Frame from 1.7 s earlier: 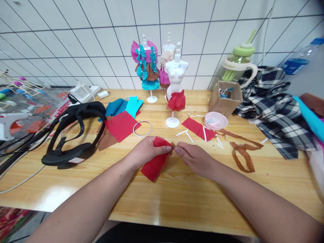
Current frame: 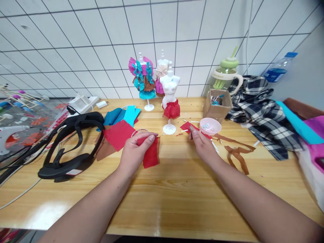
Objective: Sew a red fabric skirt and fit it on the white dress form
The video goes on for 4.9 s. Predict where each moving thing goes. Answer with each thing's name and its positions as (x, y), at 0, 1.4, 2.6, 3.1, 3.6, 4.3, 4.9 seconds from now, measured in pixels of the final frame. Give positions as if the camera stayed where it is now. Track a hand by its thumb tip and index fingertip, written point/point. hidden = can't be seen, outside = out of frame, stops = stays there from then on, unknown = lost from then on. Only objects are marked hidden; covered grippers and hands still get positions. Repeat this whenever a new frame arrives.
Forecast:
red fabric piece with brown edge: (151, 153) (168, 158) (168, 158) (167, 154) (165, 160) (175, 179) (176, 181)
small black thread snips: (189, 132) (191, 143) (186, 144) (198, 148) stops
left hand: (154, 137)/(155, 136) (171, 159)/(173, 145) (170, 185)/(168, 171) (165, 169)/(165, 169) (156, 154)/(165, 154) (172, 164)/(172, 155) (169, 160)/(171, 155)
right hand: (190, 130)/(189, 139) (188, 141)/(197, 147) (192, 145)/(186, 139) (177, 169)/(176, 170) (180, 160)/(174, 157) (180, 155)/(179, 154) (179, 156)/(177, 156)

